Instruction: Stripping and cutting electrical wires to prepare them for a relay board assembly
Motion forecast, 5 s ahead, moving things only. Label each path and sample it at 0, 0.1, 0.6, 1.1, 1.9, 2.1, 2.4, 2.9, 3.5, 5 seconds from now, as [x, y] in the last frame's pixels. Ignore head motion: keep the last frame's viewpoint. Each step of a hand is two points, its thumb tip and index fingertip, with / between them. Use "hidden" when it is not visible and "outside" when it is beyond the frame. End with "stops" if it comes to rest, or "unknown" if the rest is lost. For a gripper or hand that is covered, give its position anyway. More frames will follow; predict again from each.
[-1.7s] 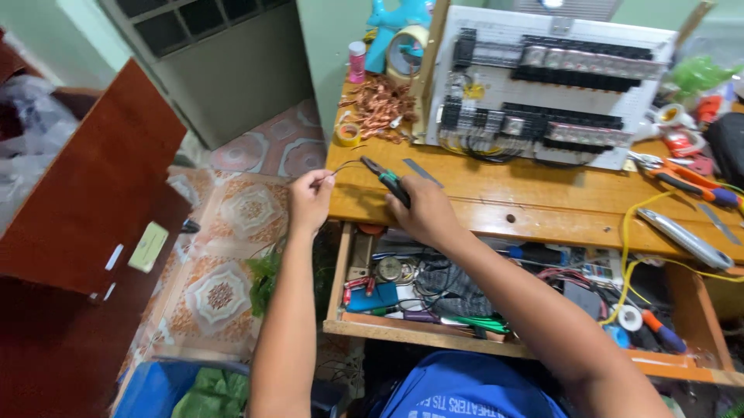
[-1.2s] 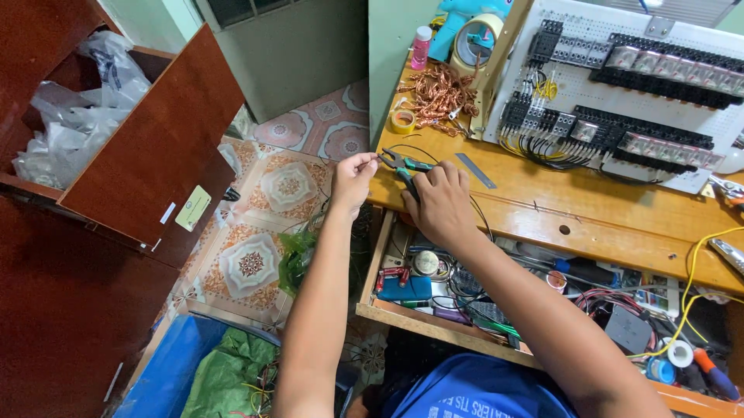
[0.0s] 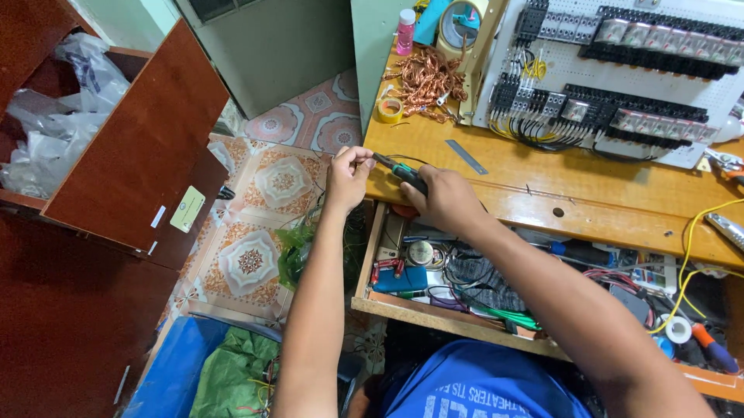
green-handled pliers: [401, 172] [403, 172] [430, 182] [679, 217] [509, 154] [380, 119] [345, 130] [601, 115] outside hidden
thin black wire: [416, 159] [415, 162] [438, 175] [441, 185] [444, 199] [435, 196] [400, 189] [446, 212] [467, 236] [419, 168]
left hand: [373, 161]/[375, 156] [374, 160]/[376, 157] [375, 163]/[378, 163] [373, 162]/[375, 161] [389, 177]/[390, 172] [386, 179]/[380, 184] [388, 188]/[382, 198] [394, 187]/[389, 195] [403, 193]/[407, 199] [410, 135]/[400, 137]
right hand: [404, 188]/[424, 188] [407, 189]/[428, 190] [439, 196]/[457, 202] [679, 235]/[693, 271] [476, 172]/[488, 173] [368, 142]/[378, 136] [344, 156]/[347, 138] [563, 142]/[572, 157] outside [437, 171]/[436, 173]

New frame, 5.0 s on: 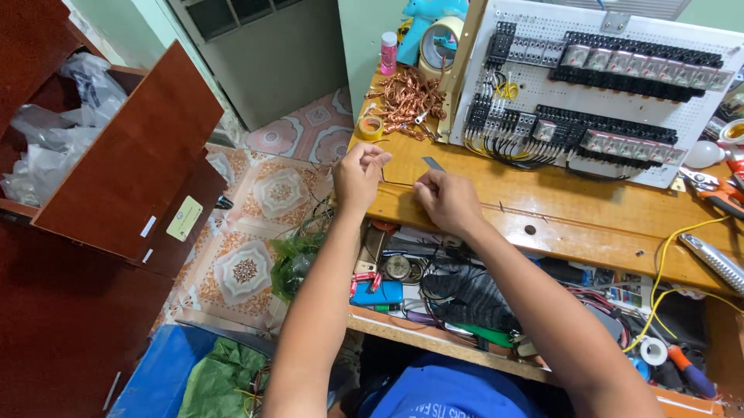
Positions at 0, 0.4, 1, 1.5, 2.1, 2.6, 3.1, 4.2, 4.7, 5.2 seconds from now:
thin black wire: [399, 183] [400, 184] [401, 184] [399, 189] [395, 195] [396, 199] [399, 202] [455, 215] [475, 223] [519, 219]
left hand: [388, 152]/[379, 154] [384, 185]/[385, 168] [381, 187]/[381, 181] [376, 190]/[373, 196] [386, 206]/[388, 207] [395, 215]/[400, 218] [383, 209]/[379, 221] [447, 218]/[447, 231] [305, 203]/[297, 190] [389, 190]/[388, 191]
right hand: [417, 187]/[417, 188] [418, 186]/[418, 190] [422, 185]/[421, 187] [421, 189]/[419, 190] [413, 193]/[414, 192] [413, 199]/[413, 197] [419, 211]/[418, 209] [464, 220]/[458, 219] [526, 247]/[520, 244] [601, 238]/[600, 247]

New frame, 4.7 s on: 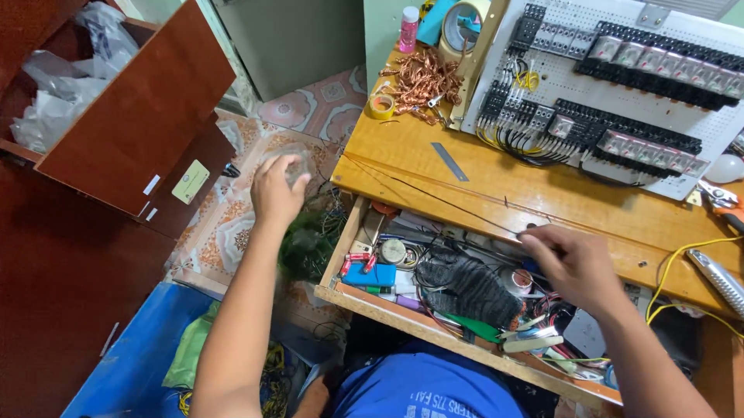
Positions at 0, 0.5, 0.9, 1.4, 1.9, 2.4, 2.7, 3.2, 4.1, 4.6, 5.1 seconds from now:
thin black wire: [477, 215] [522, 216] [516, 224] [531, 233] [587, 234] [574, 232] [572, 238] [575, 238] [624, 256] [612, 253] [564, 239]
left hand: [307, 177]/[300, 163] [393, 173]/[392, 173] [371, 172]/[384, 175] [422, 170]/[434, 173] [468, 210]/[476, 198] [416, 185]/[423, 179] [395, 173]/[397, 172] [389, 157]/[399, 157] [479, 273]/[484, 280] [360, 223]/[363, 224] [339, 172]/[333, 168]
right hand: [525, 245]/[519, 241] [605, 244]/[602, 252] [594, 255]/[591, 259] [590, 256]/[585, 253] [662, 259]/[665, 265] [658, 260]/[668, 263] [651, 272]/[659, 278] [596, 302]/[602, 314] [538, 329]/[537, 304] [496, 169]/[499, 154] [444, 164]/[454, 151]

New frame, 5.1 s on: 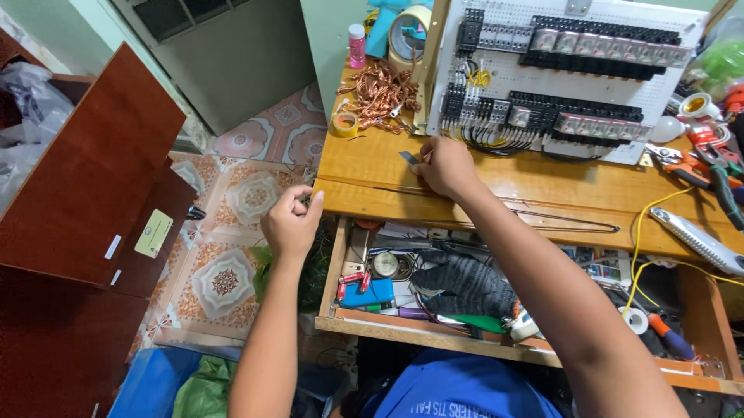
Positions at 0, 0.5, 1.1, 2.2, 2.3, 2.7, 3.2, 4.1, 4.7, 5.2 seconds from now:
loose snap-off knife blade: [412, 160] [405, 167] [402, 177] hidden hidden [386, 190] [390, 186] [398, 181] [397, 183] [386, 184]
left hand: [317, 197]/[310, 194] [326, 178]/[310, 171] [326, 174]/[312, 174] [326, 174]/[315, 174] [326, 173]/[314, 174] [326, 174]/[315, 174] [326, 173]/[315, 174] [286, 169]/[299, 183] [367, 183]/[353, 171] [367, 181]/[353, 173]
right hand: [418, 170]/[425, 156] [415, 179]/[417, 175] [413, 184]/[413, 180] [398, 198]/[404, 198] [399, 200]/[403, 199] [397, 200]/[399, 198] [396, 190]/[396, 188] [406, 181]/[407, 177] [407, 185]/[407, 182] [392, 187]/[398, 182]

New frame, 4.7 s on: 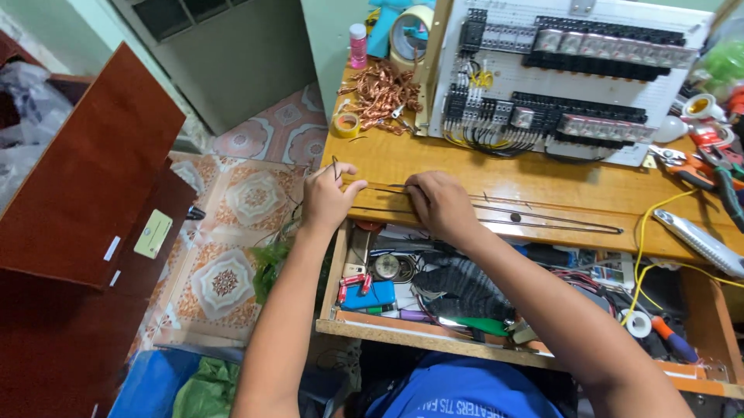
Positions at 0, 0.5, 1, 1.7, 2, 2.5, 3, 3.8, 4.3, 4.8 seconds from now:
loose snap-off knife blade: [399, 186] [387, 187] stops
left hand: [368, 186]/[354, 174] [368, 183]/[354, 176] [369, 188]/[355, 180] [371, 186]/[350, 176] [372, 187]/[345, 162] [371, 186]/[345, 164] [368, 187]/[349, 179] [371, 183]/[349, 178] [377, 186]/[347, 167] [378, 188]/[346, 161]
right hand: [409, 189]/[408, 185] [394, 190]/[399, 185] stops

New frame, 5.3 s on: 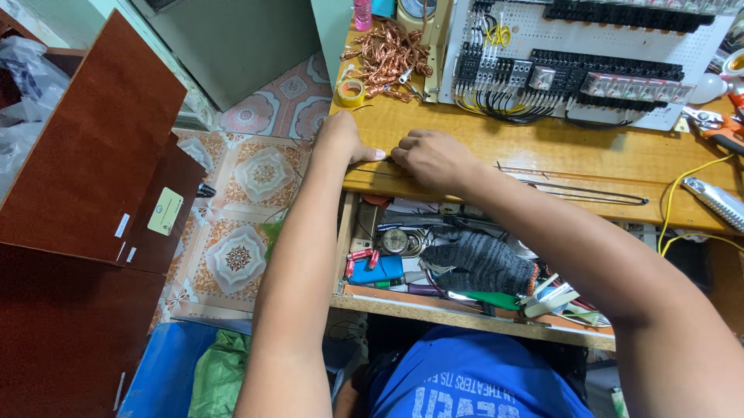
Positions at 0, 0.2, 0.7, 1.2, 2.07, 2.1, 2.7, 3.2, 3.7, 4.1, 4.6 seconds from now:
right hand: [401, 157]/[404, 162] [399, 159]/[405, 162] [401, 161]/[406, 164] [403, 160]/[410, 164] [415, 162]/[423, 164] [416, 162]/[424, 163] [411, 160]/[413, 158] [412, 163]/[416, 167] stops

